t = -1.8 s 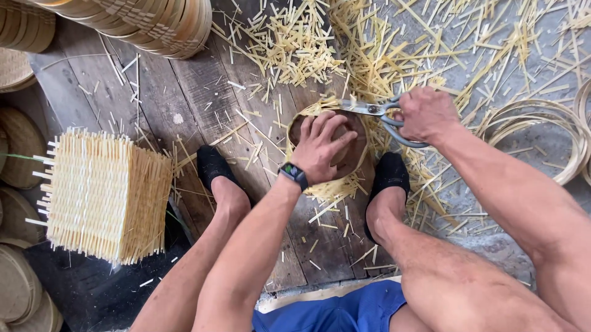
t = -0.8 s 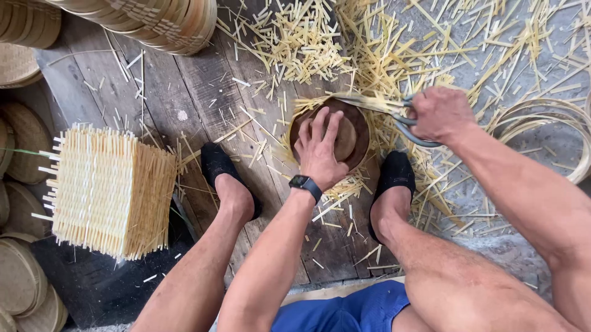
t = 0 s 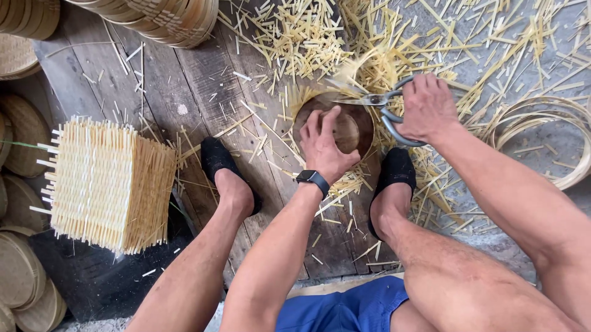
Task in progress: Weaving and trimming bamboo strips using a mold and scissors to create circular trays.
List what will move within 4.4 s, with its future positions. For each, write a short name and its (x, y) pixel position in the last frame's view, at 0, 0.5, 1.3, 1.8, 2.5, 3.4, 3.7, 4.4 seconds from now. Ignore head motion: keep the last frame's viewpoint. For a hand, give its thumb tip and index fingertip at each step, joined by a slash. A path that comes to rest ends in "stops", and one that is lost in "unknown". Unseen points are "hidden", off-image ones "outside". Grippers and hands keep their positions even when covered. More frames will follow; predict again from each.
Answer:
large metal scissors: (381, 101) (383, 100) (405, 99) (404, 97) (444, 80) (440, 82) stops
left hand: (353, 151)/(333, 107) (347, 151)/(332, 105) (339, 161)/(345, 112) (329, 165)/(355, 125) (344, 94)/(335, 91) (302, 126)/(298, 127) (307, 133)/(299, 132) (317, 150)/(316, 150)
right hand: (389, 113)/(419, 94) (393, 114)/(418, 95) (411, 115)/(435, 103) (411, 112)/(431, 108) (419, 119)/(440, 96) (375, 141)/(380, 136) (375, 143)/(377, 140) (367, 143)/(366, 149)

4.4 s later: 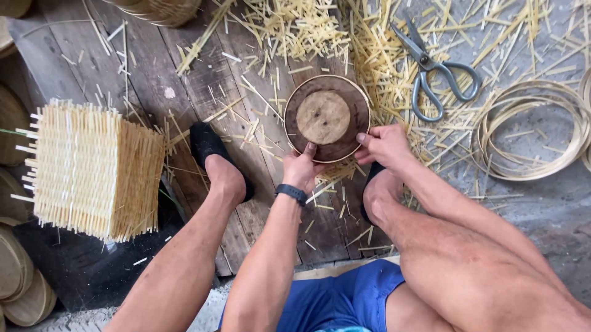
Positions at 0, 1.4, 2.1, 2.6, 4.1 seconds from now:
round dark wooden mold: (327, 119) (433, 94) (439, 98) (391, 92) hidden
round woven bamboo tray: (327, 119) (305, 88) hidden hidden hidden
woven bamboo mat: (74, 170) (74, 170) (74, 170) (74, 170) (287, 122)
left hand: (312, 140)/(310, 140) (312, 136)/(318, 117) outside (292, 77)/(271, 54) (282, 168)/(285, 153)
right hand: (361, 133)/(361, 139) (413, 108)/(446, 64) (417, 113)/(451, 67) (409, 91)/(410, 64) (359, 92)/(336, 105)

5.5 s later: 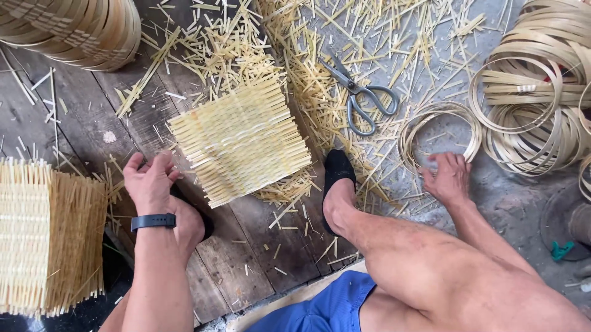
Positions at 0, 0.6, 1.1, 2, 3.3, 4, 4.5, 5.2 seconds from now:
woven bamboo mat: (240, 140) (240, 140) (240, 140) (240, 140) (240, 140) (240, 140) (240, 140) (237, 129)
thin bamboo hoop: (440, 138) (420, 110) (329, 100) (297, 177) (244, 131) (250, 133) stops
left hand: (167, 153)/(142, 154) (212, 130)/(202, 119) (286, 149)/(301, 122) (143, 99)/(196, 140) (203, 149)/(195, 145) (216, 155)/(208, 149) (213, 148)/(209, 150) (219, 101)/(217, 93)
right hand: (422, 169)/(430, 161) (467, 76)/(470, 81) (358, 38)/(362, 8) (203, 135)/(213, 126) (273, 114)/(275, 106) (276, 113)/(278, 110) (279, 115)/(283, 109) (258, 163)/(263, 178)

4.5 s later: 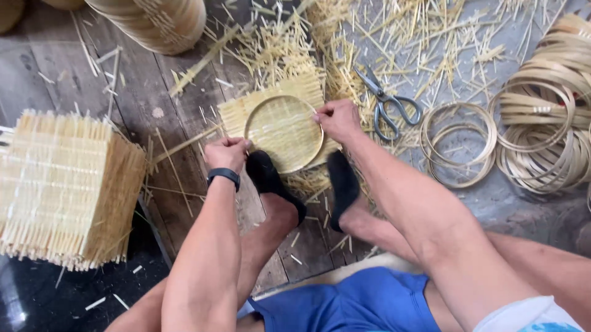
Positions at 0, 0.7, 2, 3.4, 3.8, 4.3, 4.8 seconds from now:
large metal scissors: (383, 100) (383, 100) (383, 100) (383, 100) (383, 100) (383, 100) (386, 112)
woven bamboo mat: (279, 124) (280, 121) (275, 123) (105, 224) (147, 243) (273, 140) (312, 122)
thin bamboo hoop: (284, 134) (285, 129) (279, 132) (101, 197) (134, 214) (253, 130) (299, 130)
left hand: (248, 141)/(243, 142) (268, 96)/(266, 89) (265, 90)/(263, 101) (117, 177)/(50, 149) (143, 193)/(77, 174) (243, 127)/(239, 96) (306, 173)/(314, 154)
right hand: (316, 119)/(319, 114) (290, 161)/(293, 175) (281, 85)/(292, 93) unknown

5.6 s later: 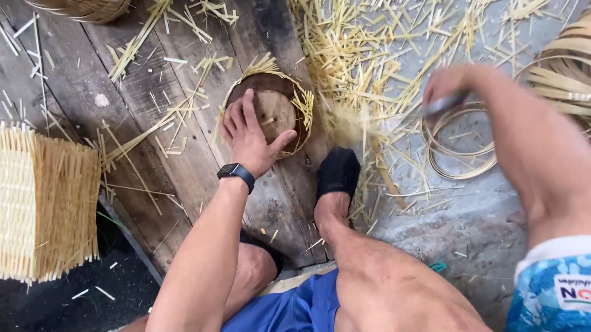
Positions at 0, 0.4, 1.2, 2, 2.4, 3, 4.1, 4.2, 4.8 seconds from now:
large metal scissors: (429, 109) (456, 62) hidden (364, 94) (353, 100) (337, 89) (328, 80) (335, 86) (327, 86)
left hand: (294, 135)/(248, 91) (295, 133)/(248, 90) (294, 128)/(242, 83) (293, 132)/(257, 82) (282, 145)/(275, 92) (286, 139)/(266, 88) (290, 129)/(260, 80) (289, 129)/(261, 79) (276, 142)/(289, 97)
right hand: (432, 122)/(431, 117) (466, 59)/(460, 59) unknown

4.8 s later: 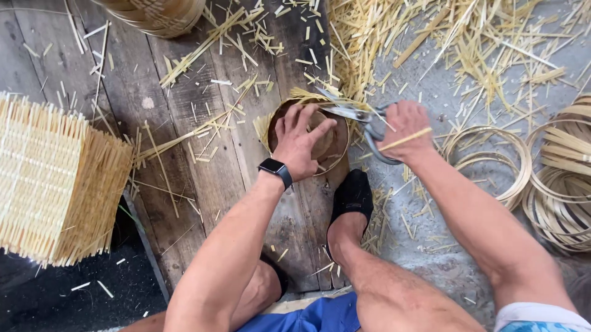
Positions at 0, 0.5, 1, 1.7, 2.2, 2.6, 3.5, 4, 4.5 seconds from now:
large metal scissors: (366, 117) (373, 112) (372, 112) (376, 113) (388, 116) (380, 115) (419, 105) (423, 112) (423, 112)
round dark wooden mold: (309, 136) (319, 130) (317, 130) (314, 129) (315, 132) (317, 136) (322, 136) (332, 138) (331, 142)
woven bamboo mat: (307, 134) (319, 129) (317, 130) (314, 129) (315, 132) (317, 136) (322, 135) (332, 137) (331, 141)
thin bamboo hoop: (308, 137) (319, 131) (317, 131) (314, 130) (315, 132) (317, 136) (322, 135) (332, 137) (331, 141)
left hand: (310, 161)/(332, 122) (331, 152)/(307, 102) (335, 154)/(329, 103) (332, 159)/(327, 103) (332, 156)/(326, 104) (323, 168)/(339, 118) (317, 90)/(310, 85) (348, 97)/(340, 94) (299, 132)/(293, 130)
right hand: (375, 127)/(396, 119) (378, 128)/(399, 115) (383, 123)/(400, 110) (394, 120)/(403, 115) (388, 135)/(418, 112) (392, 122)/(409, 119) (406, 131)/(427, 117) (366, 126)/(368, 127) (369, 145)/(366, 145)

